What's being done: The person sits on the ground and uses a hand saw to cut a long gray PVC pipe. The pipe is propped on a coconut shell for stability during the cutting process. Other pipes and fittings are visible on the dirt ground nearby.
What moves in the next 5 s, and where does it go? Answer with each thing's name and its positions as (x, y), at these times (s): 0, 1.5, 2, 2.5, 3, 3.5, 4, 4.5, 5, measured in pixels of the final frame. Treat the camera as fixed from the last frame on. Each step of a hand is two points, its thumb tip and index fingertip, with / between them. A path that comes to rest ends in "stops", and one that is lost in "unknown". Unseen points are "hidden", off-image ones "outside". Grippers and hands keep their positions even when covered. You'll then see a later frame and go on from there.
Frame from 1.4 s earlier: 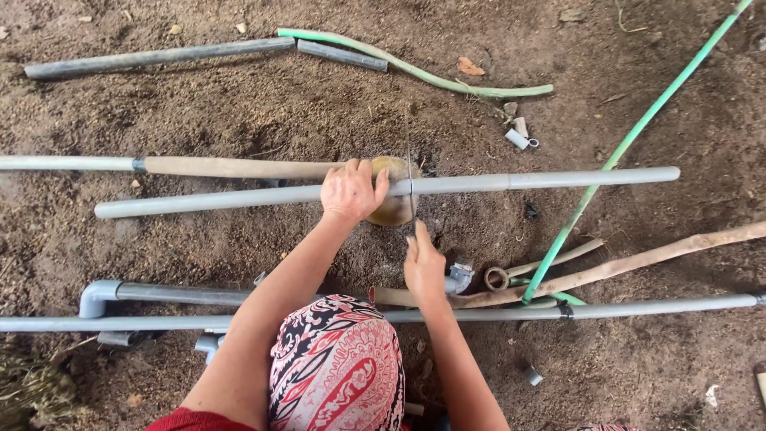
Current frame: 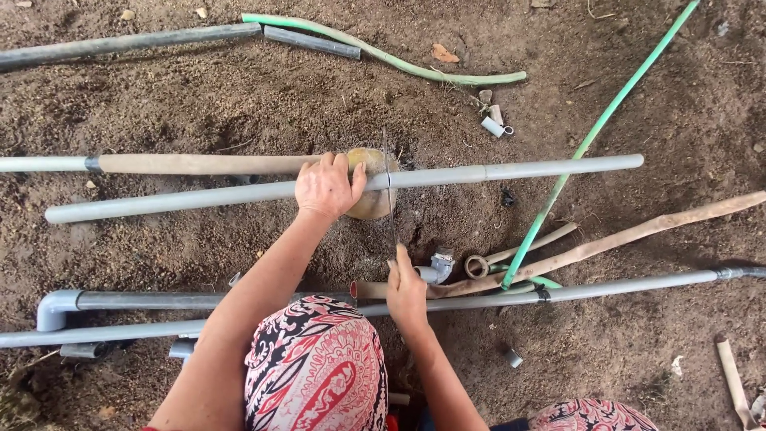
thin hand saw: (390, 201) (389, 162) (390, 164) (391, 163) (389, 163) (389, 165) (398, 151) (394, 197) (391, 201)
right hand: (393, 260)/(398, 239) (389, 224)/(394, 201) (390, 223)/(395, 201) (391, 221)/(395, 200) (393, 218)/(396, 195) (390, 224)/(396, 204) (395, 221)/(400, 200) (396, 264)/(402, 242) (390, 262)/(397, 240)

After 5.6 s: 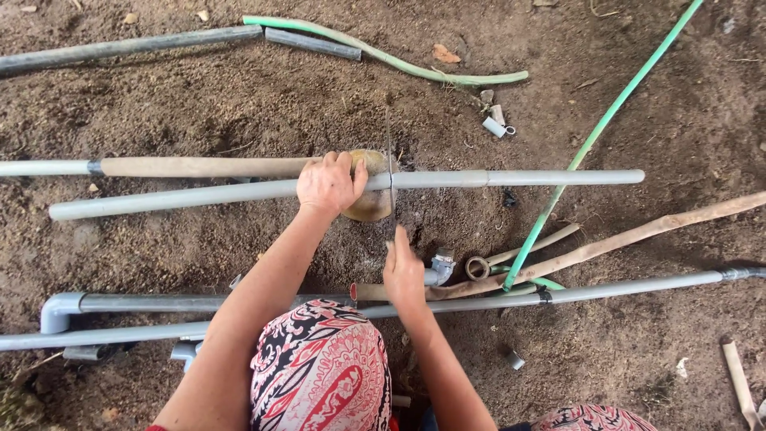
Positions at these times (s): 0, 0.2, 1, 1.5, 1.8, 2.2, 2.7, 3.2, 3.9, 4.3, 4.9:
thin hand saw: (391, 182) (392, 205) (393, 202) (391, 185) (392, 204) (391, 197) (391, 179) (390, 185) (393, 177) (397, 195) (399, 203)
right hand: (391, 246)/(398, 224) (389, 266)/(397, 245) (392, 264)/(400, 243) (391, 247)/(398, 227) (388, 262)/(395, 242) (391, 258)/(399, 238) (390, 246)/(398, 227) (391, 248)/(397, 226) (392, 240)/(400, 221) (397, 249)/(404, 230) (393, 263)/(402, 240)

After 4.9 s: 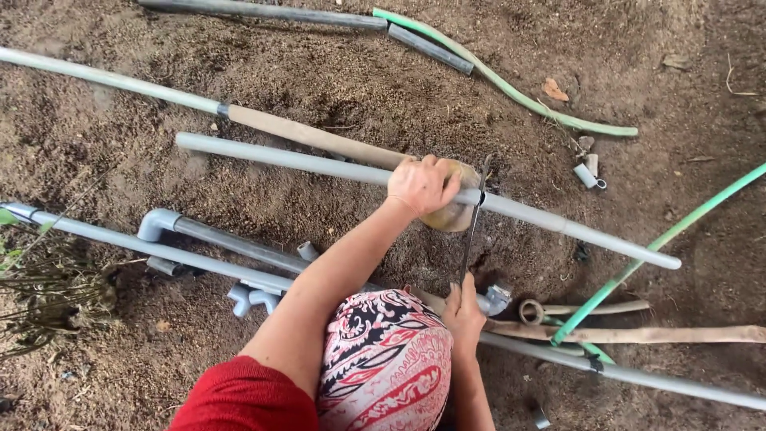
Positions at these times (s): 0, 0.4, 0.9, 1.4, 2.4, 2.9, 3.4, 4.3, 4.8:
thin hand saw: (474, 225) (471, 221) (469, 212) (471, 199) (466, 206) (468, 206) (469, 196) stops
left hand: (457, 172)/(439, 171) (452, 177)/(436, 173) (448, 179)/(430, 174) (447, 180)/(429, 177) (446, 175)/(428, 174) (446, 169)/(429, 172) (439, 170)/(426, 172) (447, 167)/(425, 175) (446, 166)/(427, 173)
right hand: (451, 281)/(467, 261) (454, 279)/(468, 261) (450, 272)/(459, 257) (457, 256)/(469, 240) (449, 267)/(462, 250) (448, 260)/(460, 245) (453, 255)/(465, 237) (452, 246)/(464, 230) (451, 248)/(462, 230)

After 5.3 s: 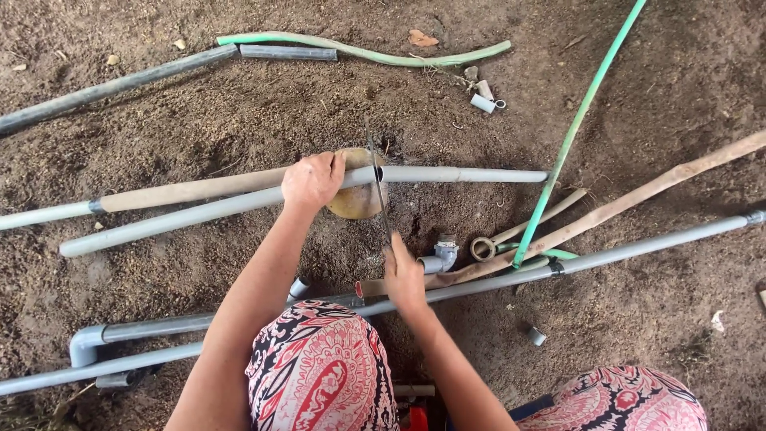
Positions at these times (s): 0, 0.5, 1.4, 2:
thin hand saw: (379, 192) (379, 202) (377, 200) (373, 171)
right hand: (384, 248)/(389, 228) (382, 261)/(386, 243) (379, 257)/(386, 237) (382, 232)/(387, 212)

